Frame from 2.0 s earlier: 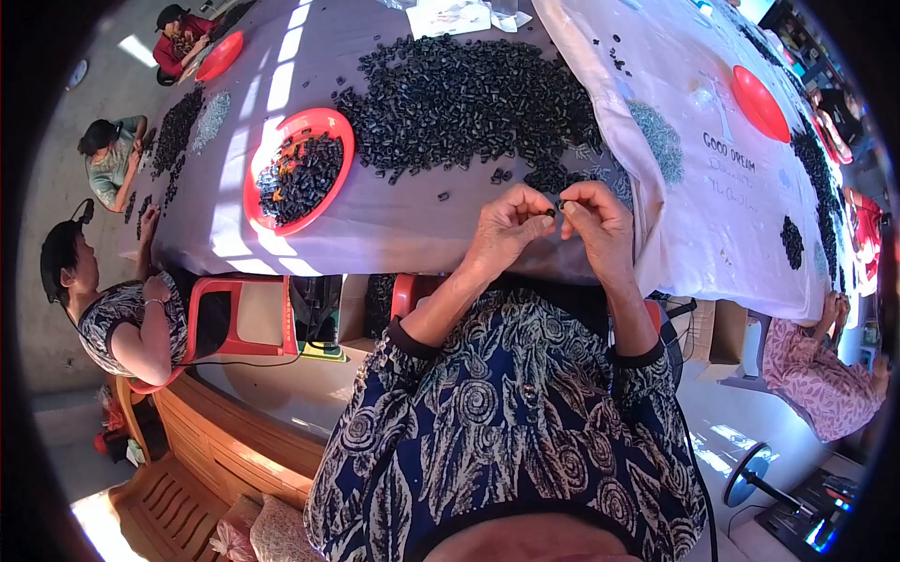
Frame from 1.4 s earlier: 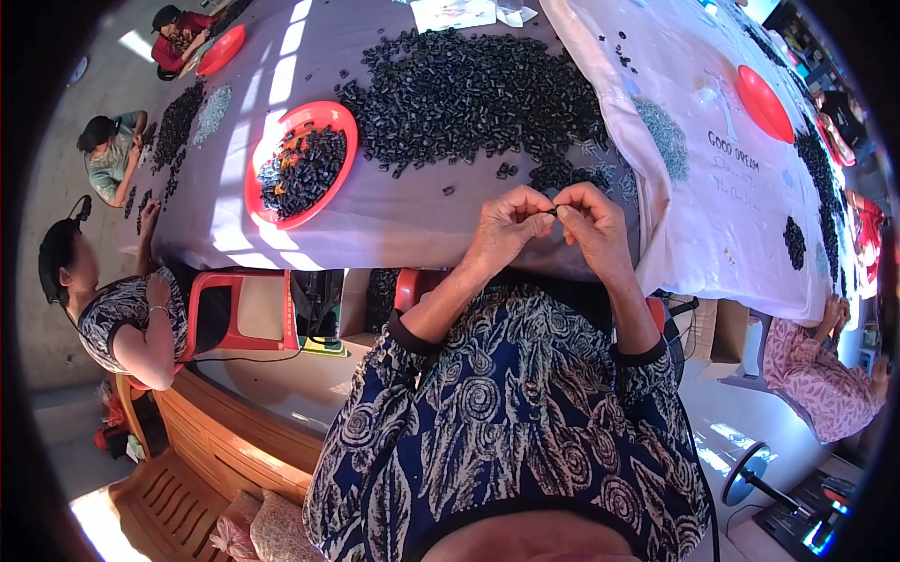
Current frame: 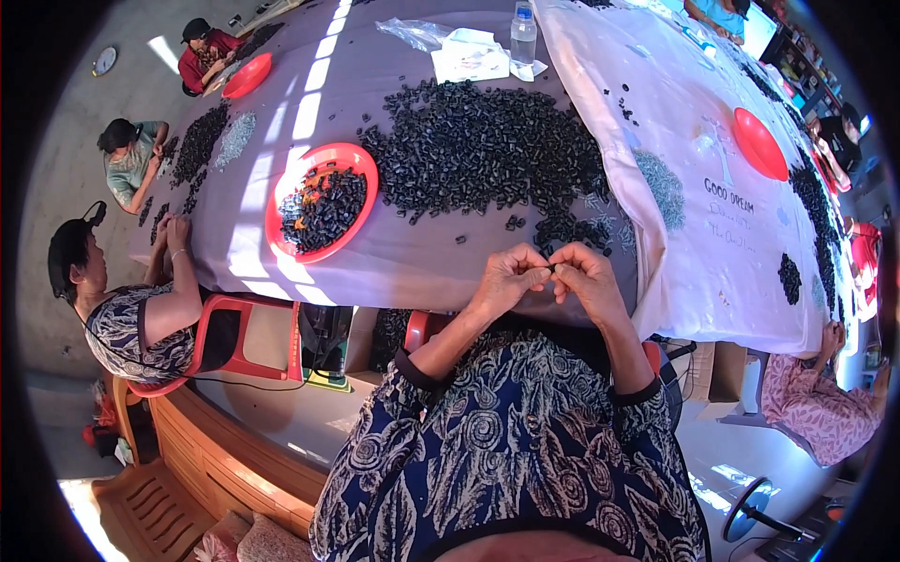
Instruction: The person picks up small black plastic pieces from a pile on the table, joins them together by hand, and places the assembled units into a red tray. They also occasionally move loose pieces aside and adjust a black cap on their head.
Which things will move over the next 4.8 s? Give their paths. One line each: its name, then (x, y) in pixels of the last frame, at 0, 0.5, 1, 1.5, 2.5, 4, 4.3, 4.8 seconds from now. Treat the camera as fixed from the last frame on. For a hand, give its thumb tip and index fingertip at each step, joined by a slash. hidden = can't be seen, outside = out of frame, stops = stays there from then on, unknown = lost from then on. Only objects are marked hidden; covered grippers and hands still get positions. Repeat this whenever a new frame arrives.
small black plastic shell: (548, 267) (542, 273) (540, 278) (539, 279) hidden (542, 287) (540, 284) hidden
left hand: (546, 270)/(545, 269) (538, 277)/(536, 279) (537, 279)/(538, 280) (536, 281)/(536, 283) (530, 282)/(529, 283) (540, 287)/(535, 289) (539, 285)/(534, 287) (543, 296)/(531, 304)
right hand: (558, 266)/(552, 263) (551, 281)/(554, 283) (549, 283)/(552, 281) (547, 291)/(552, 283) (534, 293)/(542, 287) (546, 290)/(552, 282) (537, 290)/(546, 282) (542, 302)/(549, 294)

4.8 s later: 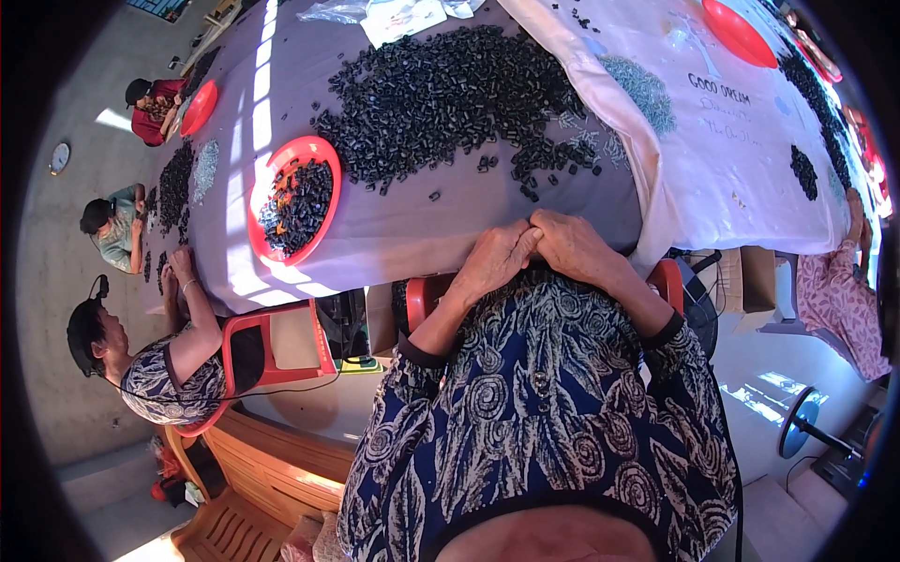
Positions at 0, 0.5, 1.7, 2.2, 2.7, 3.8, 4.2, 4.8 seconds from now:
left hand: (536, 234)/(527, 244) (533, 246)/(529, 249) (541, 256)/(530, 249) (541, 261)/(530, 257) (540, 252)/(526, 250) (532, 249)/(527, 251) (531, 247)/(523, 250) (533, 239)/(524, 244)
right hand: (536, 240)/(543, 230) (535, 244)/(538, 242) (549, 249)/(552, 251) (546, 255)/(548, 255) (542, 254)/(545, 248) (538, 249)/(538, 249) (536, 248)/(536, 250) (542, 246)/(543, 240)

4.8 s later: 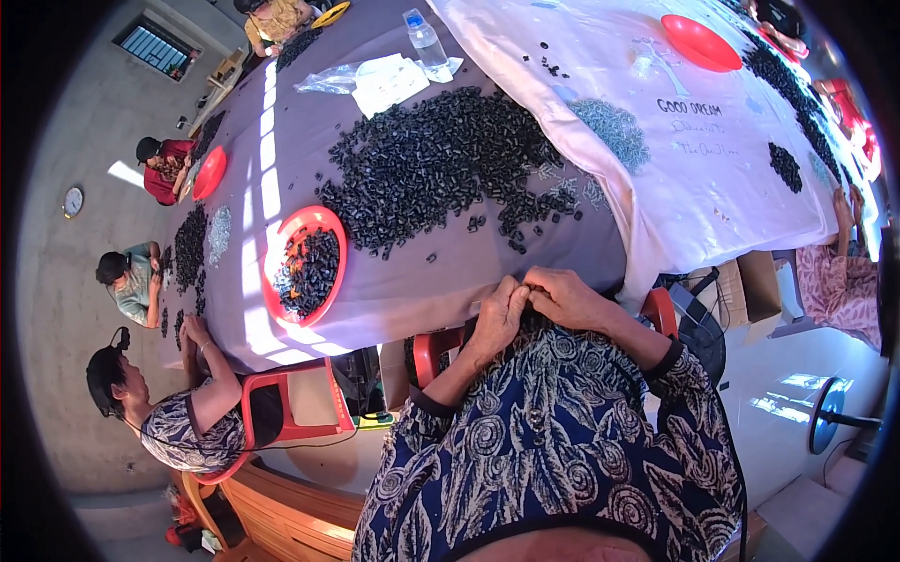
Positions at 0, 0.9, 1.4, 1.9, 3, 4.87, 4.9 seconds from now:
left hand: (525, 289)/(518, 294) (522, 288)/(519, 302) (528, 296)/(522, 307) (535, 299)/(532, 306) (531, 315)/(530, 318) (535, 297)/(528, 302) (536, 295)/(530, 301)
right hand: (533, 294)/(534, 289) (532, 297)/(532, 292) (530, 296)/(537, 290) (542, 304)/(542, 299) (531, 317)/(537, 313) (536, 295)/(539, 290) (537, 292)/(540, 288)

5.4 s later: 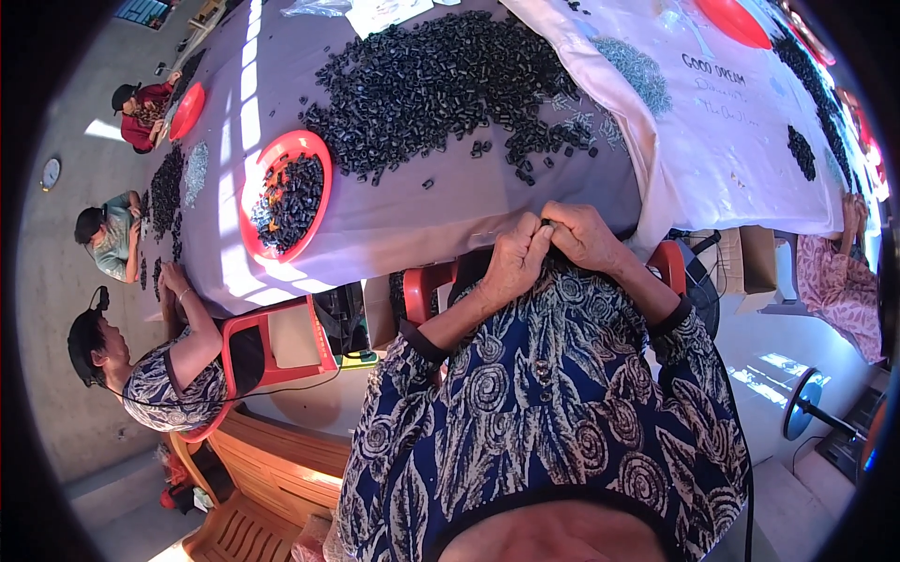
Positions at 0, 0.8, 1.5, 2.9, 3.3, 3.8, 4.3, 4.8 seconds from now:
left hand: (546, 232)/(538, 237) (534, 206)/(545, 220) (530, 157)/(534, 174) (514, 183)/(511, 182) (517, 194)/(515, 191) (516, 193)/(511, 191) (520, 204)/(517, 202) (428, 189)/(423, 180)
right hand: (549, 230)/(551, 225) (538, 227)/(542, 203) (559, 120)/(575, 127) (642, 171)/(635, 168) (630, 166)/(631, 163) (598, 145)/(595, 140) stops

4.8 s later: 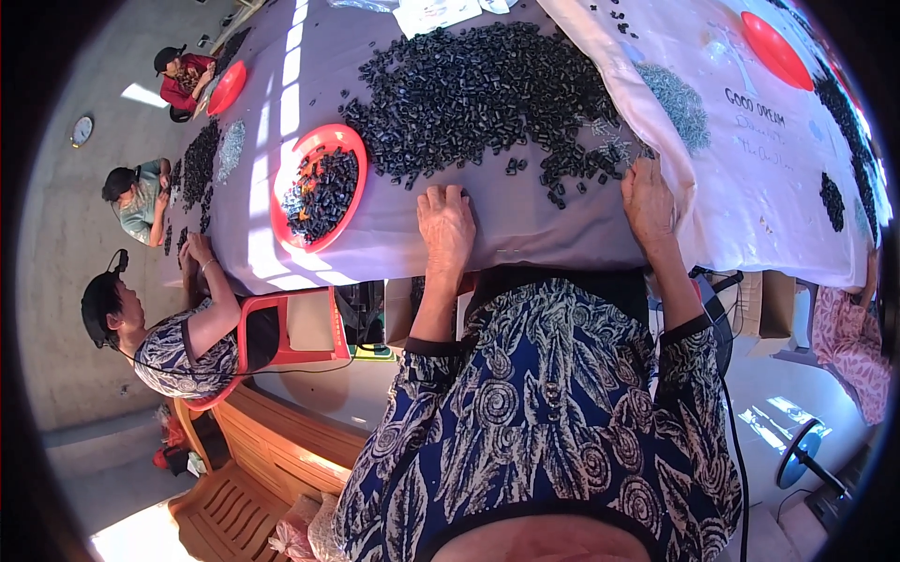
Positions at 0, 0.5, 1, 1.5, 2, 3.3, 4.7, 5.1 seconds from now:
small black plastic shell: (476, 194) (493, 192) (533, 218) (533, 212) (538, 215) (576, 210) (572, 211) (560, 207)
left hand: (461, 199)/(457, 189) (492, 196)/(491, 191) (527, 218)/(537, 211) (532, 215)/(534, 206) (535, 219)/(537, 209) (575, 214)/(572, 215) (570, 216)/(566, 216) (551, 201)/(554, 206)
right hand: (629, 174)/(636, 169) (634, 166)/(638, 161) (638, 165)/(636, 157) (631, 168)/(636, 169) (618, 172)/(621, 172) (586, 208)/(580, 203) (581, 206)/(576, 215) (586, 205)/(585, 201)

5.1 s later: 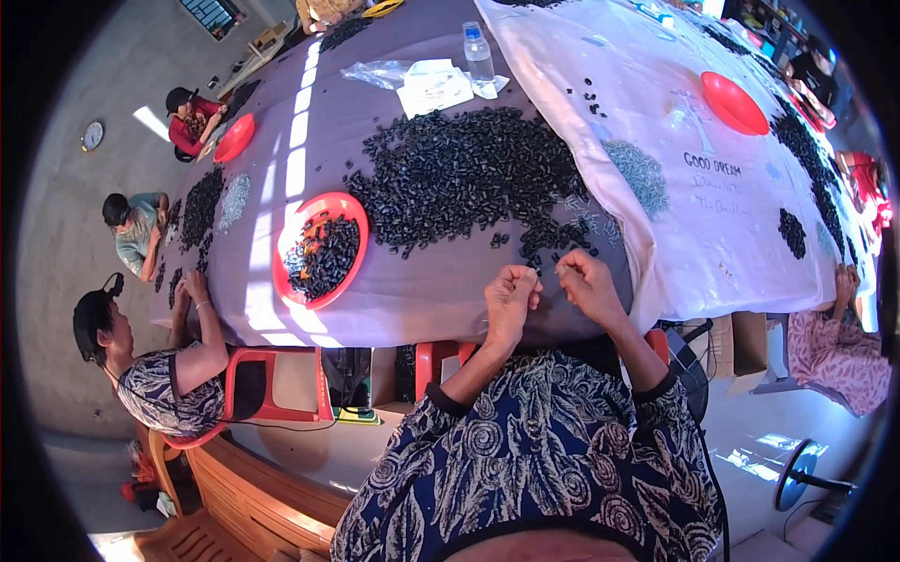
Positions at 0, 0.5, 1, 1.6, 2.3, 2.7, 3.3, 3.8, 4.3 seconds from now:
small black plastic shell: (537, 274) (552, 287) (547, 282) (555, 288) (557, 292) (580, 321) (576, 314) (570, 312) (542, 282)
left hand: (530, 270)/(532, 274) (546, 282)/(549, 288) (544, 281)/(539, 278) (556, 293)/(553, 284) (557, 295)/(558, 292) (581, 326)/(580, 322) (577, 320)/(575, 318) (571, 316)/(570, 313) (541, 287)/(541, 280)
right hand: (560, 272)/(560, 269) (563, 276)/(560, 273) (575, 271)/(570, 270) (570, 281)/(568, 275) (584, 274)/(575, 270) (590, 253)/(583, 249) (584, 239)/(576, 234) (568, 243)/(567, 235) (563, 254)/(554, 250)

